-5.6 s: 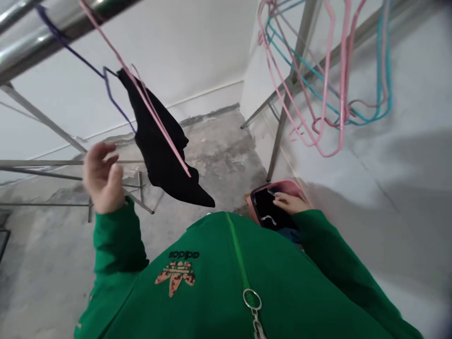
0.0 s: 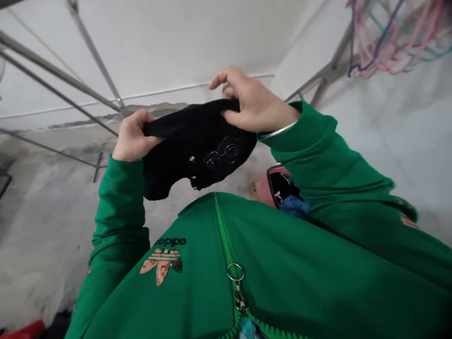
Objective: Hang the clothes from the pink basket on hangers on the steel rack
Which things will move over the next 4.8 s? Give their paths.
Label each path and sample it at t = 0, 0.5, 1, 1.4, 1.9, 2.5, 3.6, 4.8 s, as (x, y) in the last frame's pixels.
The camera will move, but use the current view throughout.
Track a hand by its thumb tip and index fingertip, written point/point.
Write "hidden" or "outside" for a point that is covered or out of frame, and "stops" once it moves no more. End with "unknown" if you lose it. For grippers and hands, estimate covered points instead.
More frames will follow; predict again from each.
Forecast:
black sequined top: (198, 146) (147, 147) (190, 191) (207, 191) (206, 187) (204, 189) (222, 162) (224, 147)
purple hanger: (367, 42) (367, 42) (367, 42) (367, 42) outside (278, 72) (212, 164) (223, 126)
left hand: (169, 135)/(156, 130) (79, 127)/(68, 126) (169, 181)/(167, 188) (199, 182)/(193, 189) (200, 180)/(193, 186) (195, 173)/(192, 177) (192, 140)/(194, 142) (204, 139)/(199, 131)
right hand: (225, 114)/(211, 96) (182, 80)/(171, 84) unknown

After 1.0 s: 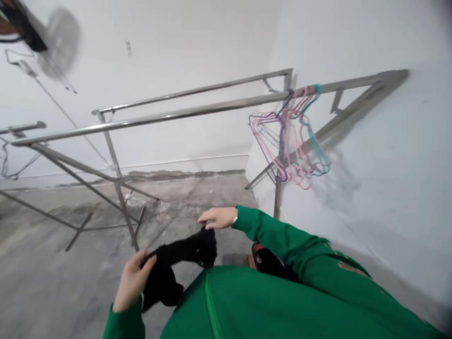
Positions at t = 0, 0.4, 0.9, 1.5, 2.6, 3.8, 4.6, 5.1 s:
black sequined top: (177, 264) (193, 264) (192, 260) (190, 261) (206, 234) (208, 219) (172, 238) (173, 245)
purple hanger: (268, 141) (268, 141) (269, 131) (240, 172) (199, 235) (206, 203) (207, 205) (192, 228)
left hand: (157, 251)/(153, 260) (185, 254)/(179, 262) (185, 252)/(179, 258) (183, 243)/(180, 247) (182, 214)/(183, 215) (193, 211)/(189, 204) (174, 210)/(172, 211) (158, 225)/(156, 228)

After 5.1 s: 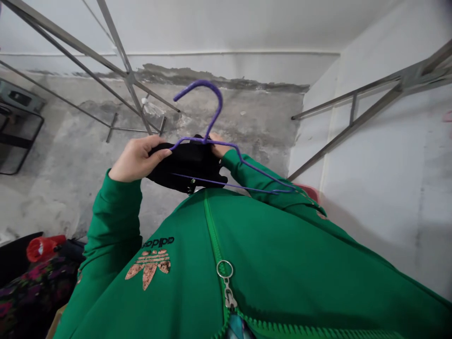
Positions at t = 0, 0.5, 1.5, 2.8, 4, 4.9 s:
black sequined top: (187, 167) (183, 142) (189, 142) (213, 139) (217, 145) (117, 120)
purple hanger: (210, 158) (175, 129) (183, 120) (196, 108) (166, 92) (25, 17)
left hand: (168, 150)/(166, 151) (146, 132)/(145, 135) (147, 122)/(149, 116) (158, 148)/(156, 141) (117, 100)/(124, 105) (159, 169)/(158, 174)
right hand: (212, 140)/(206, 137) (237, 122)/(227, 110) (219, 126)/(213, 127) (237, 111)/(231, 107) (203, 121)/(205, 126) (63, 63)/(66, 65)

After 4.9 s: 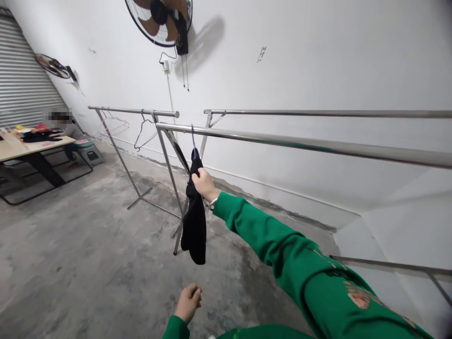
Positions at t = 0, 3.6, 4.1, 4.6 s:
black top with white lace collar: hidden outside outside (369, 330)
black sequined top: (195, 215) (255, 211) stops
purple hanger: (196, 153) hidden hidden (221, 142)
left hand: (206, 289)/(200, 295) outside outside (381, 282)/(369, 270)
right hand: (194, 174)/(198, 177) outside unknown

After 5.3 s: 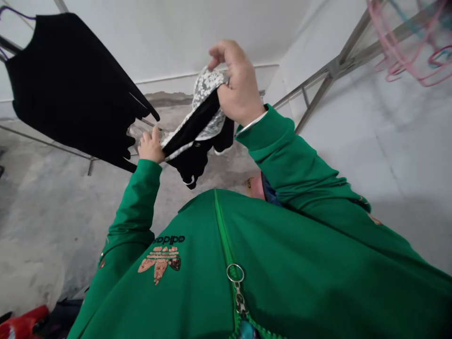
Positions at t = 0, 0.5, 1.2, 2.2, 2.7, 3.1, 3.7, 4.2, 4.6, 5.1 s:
black top with white lace collar: (199, 137) (206, 156) (210, 171) (217, 178) (218, 177) (218, 175) (207, 175) (206, 167) (209, 161) (221, 160)
light pink hanger: hidden hidden outside outside outside (249, 134) (177, 147) (229, 128) (220, 128) (235, 114)
right hand: (223, 93)/(203, 61) (233, 134)/(221, 125) (342, 59)/(349, 42) outside (353, 22)/(333, 46) (294, 89)/(282, 95) (220, 167)/(207, 165) (210, 162)/(217, 153) (227, 147)/(236, 144) (234, 141)/(245, 134)

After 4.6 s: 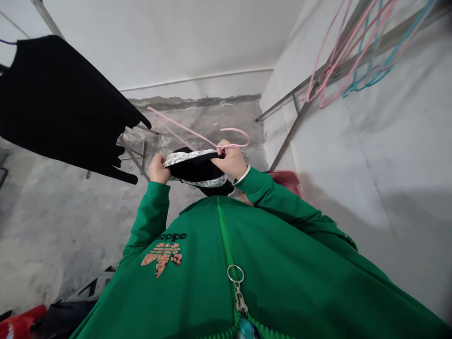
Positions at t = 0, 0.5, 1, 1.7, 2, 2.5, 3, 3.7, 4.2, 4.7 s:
black top with white lace collar: (199, 169) (210, 169) (204, 165) (179, 169) (183, 161) (207, 167) (195, 174) (185, 183) (203, 176) (193, 177)
light pink hanger: (205, 143) (219, 130) (216, 131) (207, 175) (210, 158) (211, 142) (215, 148) (174, 161) (186, 166) (171, 157)
left hand: (166, 166)/(168, 161) (196, 174)/(193, 161) (183, 150)/(182, 148) (166, 152)/(165, 140) (197, 162)/(198, 159) (187, 150)/(186, 151) (185, 157)/(184, 156) (153, 171)/(151, 173) (166, 173)/(166, 171) (156, 166)/(151, 168)
right hand: (214, 158)/(222, 156) (221, 152)/(231, 146) (220, 141)/(228, 148) (216, 174)/(220, 186) (205, 160)/(206, 169) (224, 153)/(222, 149) (208, 164)/(195, 162) (225, 167)/(224, 163) (232, 151)/(230, 145) (234, 156)/(229, 148)

